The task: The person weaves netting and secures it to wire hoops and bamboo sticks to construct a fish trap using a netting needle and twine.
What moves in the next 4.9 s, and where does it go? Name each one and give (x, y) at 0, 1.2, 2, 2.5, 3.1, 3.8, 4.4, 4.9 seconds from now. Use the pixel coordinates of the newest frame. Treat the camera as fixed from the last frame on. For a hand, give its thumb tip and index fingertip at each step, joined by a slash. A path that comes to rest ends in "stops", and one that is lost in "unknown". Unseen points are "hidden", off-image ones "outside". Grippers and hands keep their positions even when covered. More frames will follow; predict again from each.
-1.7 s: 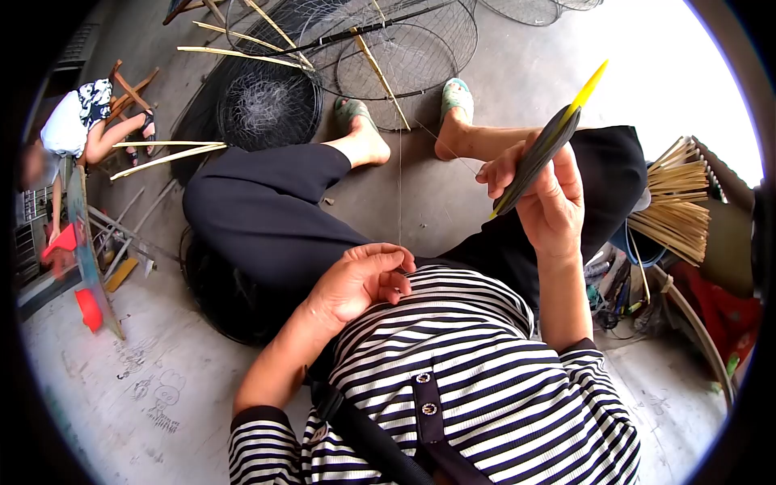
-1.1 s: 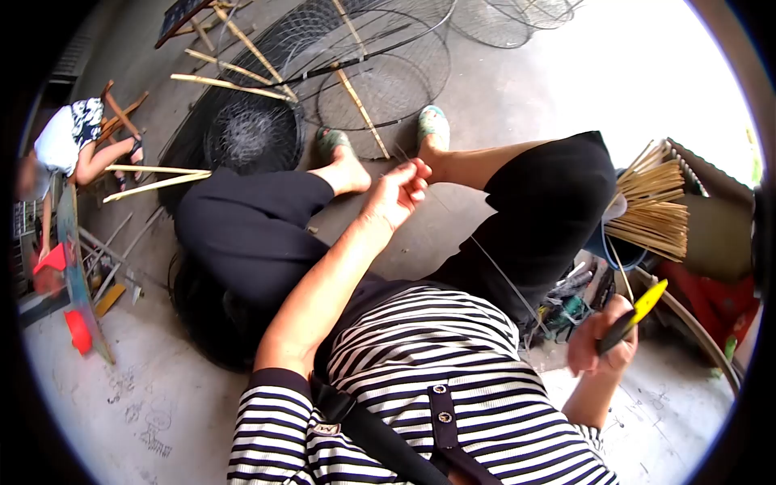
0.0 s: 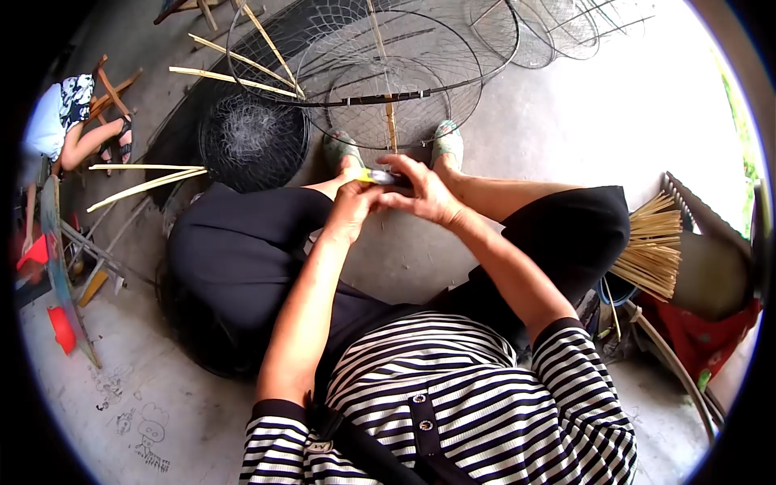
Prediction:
yellow netting needle wound with dark twine: (386, 178) (385, 175) (590, 364) (411, 186) (432, 191) (434, 177) (428, 182) (412, 194)
hooped net fish trap with bamboo sticks: (382, 70) (385, 70) (396, 71) (389, 63) (397, 68) (397, 60) (406, 55) (404, 60)
left hand: (384, 187)/(387, 189) (407, 217)/(416, 214) (415, 194)/(423, 195) (417, 231)/(420, 234) (402, 203)/(397, 195) (403, 162)/(389, 160) (387, 142)/(394, 139) (412, 206)/(417, 177)
right hand: (383, 201)/(383, 160) (382, 196)/(385, 191) (564, 374)/(550, 364) (415, 203)/(420, 193) (448, 201)/(451, 198) (432, 188)/(436, 184) (427, 192)/(431, 190) (429, 204)/(431, 193)

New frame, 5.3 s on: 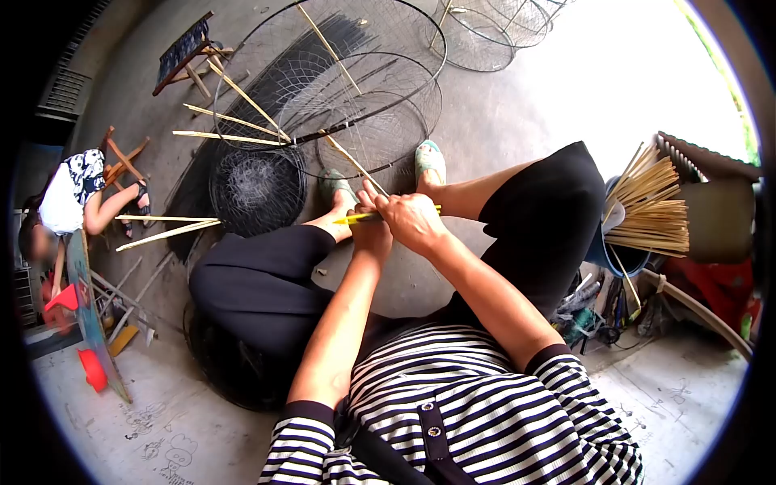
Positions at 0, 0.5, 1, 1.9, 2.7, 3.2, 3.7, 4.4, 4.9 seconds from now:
yellow netting needle wound with dark twine: (373, 216) (354, 200) (375, 184) (371, 177) (363, 171) (352, 210) (363, 243) (374, 250) (341, 202)
hooped net fish trap with bamboo sticks: (342, 99) (344, 102) (357, 108) (348, 101) (362, 102) (352, 95) stops
small dark cutting tool: hidden hidden hidden hidden hidden hidden hidden (400, 233) (488, 246)
left hand: (382, 205)/(366, 182) (353, 184)/(360, 192) (378, 186)/(378, 188) (376, 170)/(369, 173) (352, 173)/(358, 171) (361, 196)/(361, 194) (372, 220)/(373, 223) (377, 244)/(374, 239) (361, 204)/(360, 201)
right hand: (389, 214)/(389, 209) (371, 197)/(373, 193) (393, 183)/(392, 181) (376, 182)/(382, 175) (365, 185)/(371, 174) (511, 221)/(515, 187) (538, 267)/(540, 274) (415, 240)/(405, 222) (496, 256)/(495, 222)

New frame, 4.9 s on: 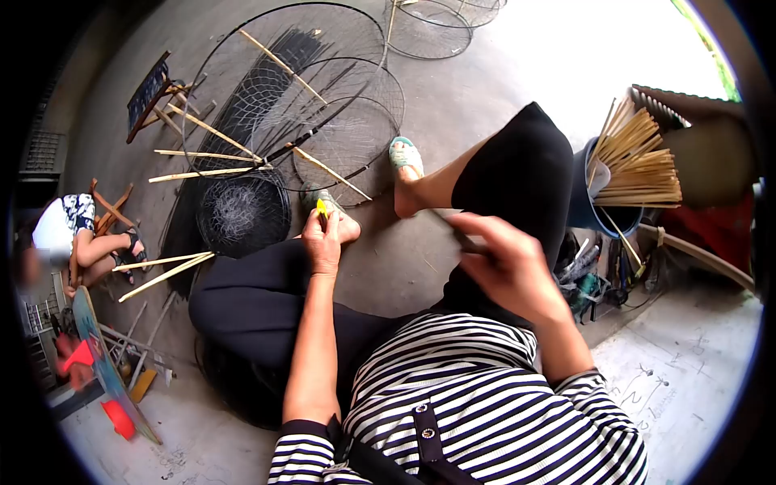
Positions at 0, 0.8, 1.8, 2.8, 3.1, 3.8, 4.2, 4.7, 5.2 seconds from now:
yellow netting needle wound with dark twine: (321, 215) (357, 219) (419, 224) (403, 184) (649, 6) hidden hidden (506, 168) (502, 176)
hooped net fish trap with bamboo sticks: (309, 109) (309, 109) (335, 117) (346, 98) (362, 99) (289, 139) (314, 197) (379, 197) (329, 188)
small dark cutting tool: (463, 235) (538, 269) hidden hidden hidden hidden hidden hidden hidden
left hand: (340, 213)/(339, 211) (374, 209)/(376, 209) (380, 166)/(377, 148) (339, 107)/(340, 100) unknown
right hand: (473, 243)/(466, 210) (550, 268)/(548, 266) (407, 201)/(401, 178) (375, 164)/(366, 149) outside unknown

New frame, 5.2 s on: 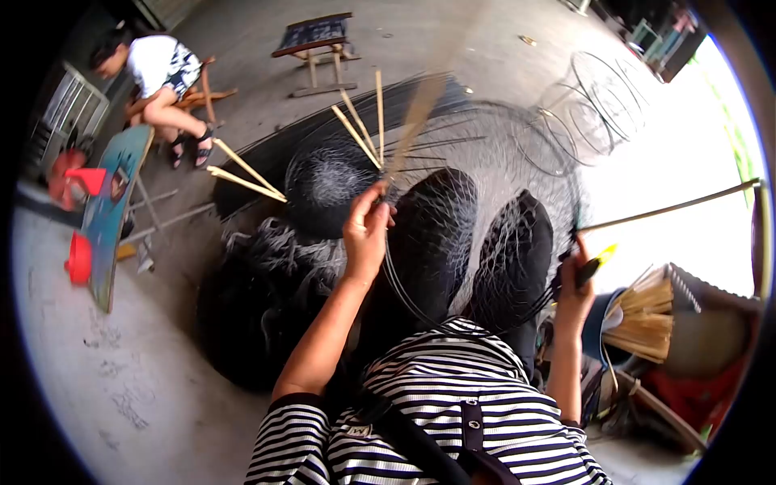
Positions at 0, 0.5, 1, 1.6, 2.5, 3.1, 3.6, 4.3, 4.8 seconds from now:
yellow netting needle wound with dark twine: (586, 270) (270, 143) (326, 147) (377, 173) (462, 123) (535, 161) (518, 148) (562, 188) (587, 335)
hooped net fish trap with bamboo sticks: (479, 221) (292, 164) (307, 170) (330, 183) (374, 158) hidden hidden hidden hidden
left hand: (382, 207)/(378, 185) (273, 203)/(265, 196) (279, 211)/(262, 206) (288, 204)/(276, 200) (392, 176)/(385, 151) (531, 183)/(530, 182) (513, 174)/(512, 174) (555, 217)/(554, 214) (550, 339)/(555, 333)
right hand: (563, 260)/(576, 236) (302, 139)/(290, 119) (335, 158)/(330, 135) (378, 184)/(379, 167) (442, 136)/(439, 142) (567, 373)/(568, 371) (547, 360)/(550, 377) (556, 361)/(564, 370) (598, 325)/(586, 317)

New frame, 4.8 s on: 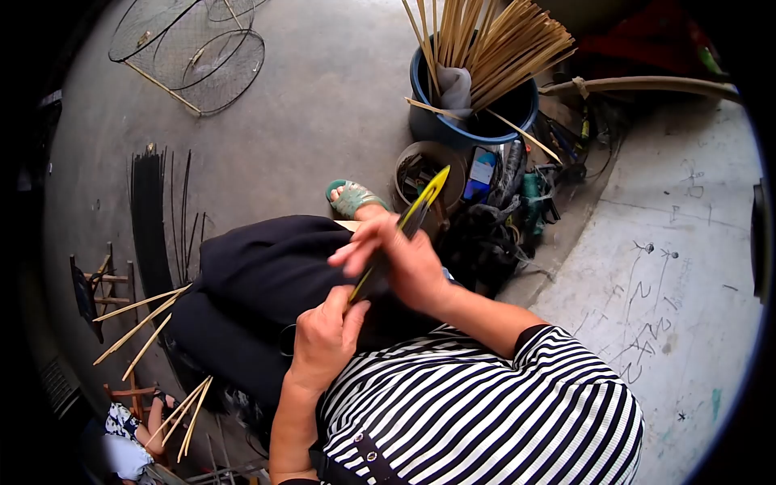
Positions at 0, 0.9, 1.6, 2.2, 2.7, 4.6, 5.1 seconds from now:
yellow netting needle wound with dark twine: (400, 234) (464, 208) hidden hidden hidden hidden hidden
left hand: (363, 306)/(357, 296) (246, 321)/(256, 321) (268, 347)/(275, 343) (301, 352)/(307, 346) (588, 393)/(603, 330) unknown
right hand: (386, 225)/(357, 240) (456, 219)/(460, 206) (421, 262)/(418, 246) unknown

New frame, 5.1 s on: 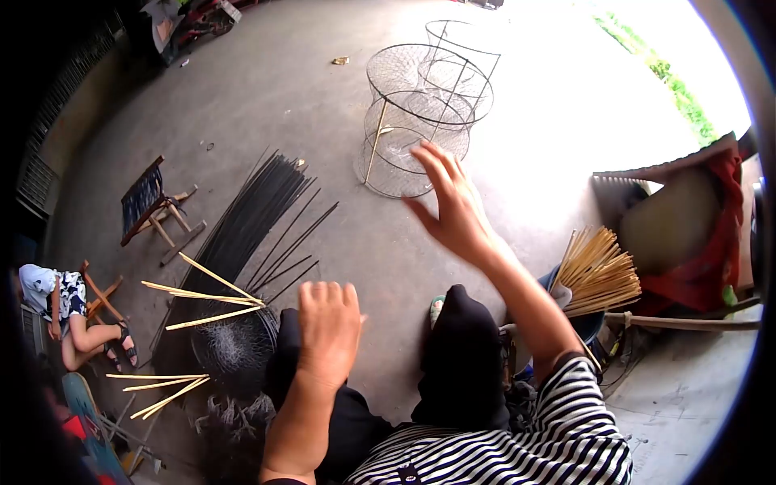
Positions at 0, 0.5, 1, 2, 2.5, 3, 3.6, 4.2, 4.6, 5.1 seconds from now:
yellow netting needle wound with dark twine: hidden hidden hidden hidden hidden hidden hidden hidden (564, 308) (352, 333)
hooped net fish trap with bamboo sticks: (418, 119) (433, 132) (385, 323) (311, 315) (309, 323) (316, 323) (325, 322) (361, 330) (362, 318) (334, 340)
left hand: (373, 324)/(363, 305) (357, 300)/(344, 267) (278, 294)/(267, 277) (244, 288)/(247, 270) (256, 285)/(258, 266) unknown
right hand: (413, 196)/(421, 151) (419, 195)/(418, 193) (490, 383)/(483, 383) (482, 456)/(475, 445) (521, 373)/(523, 369) (513, 361)/(514, 356) (503, 366)/(508, 357) (504, 356)/(503, 358) (564, 332)/(572, 325) (379, 329)/(383, 328)

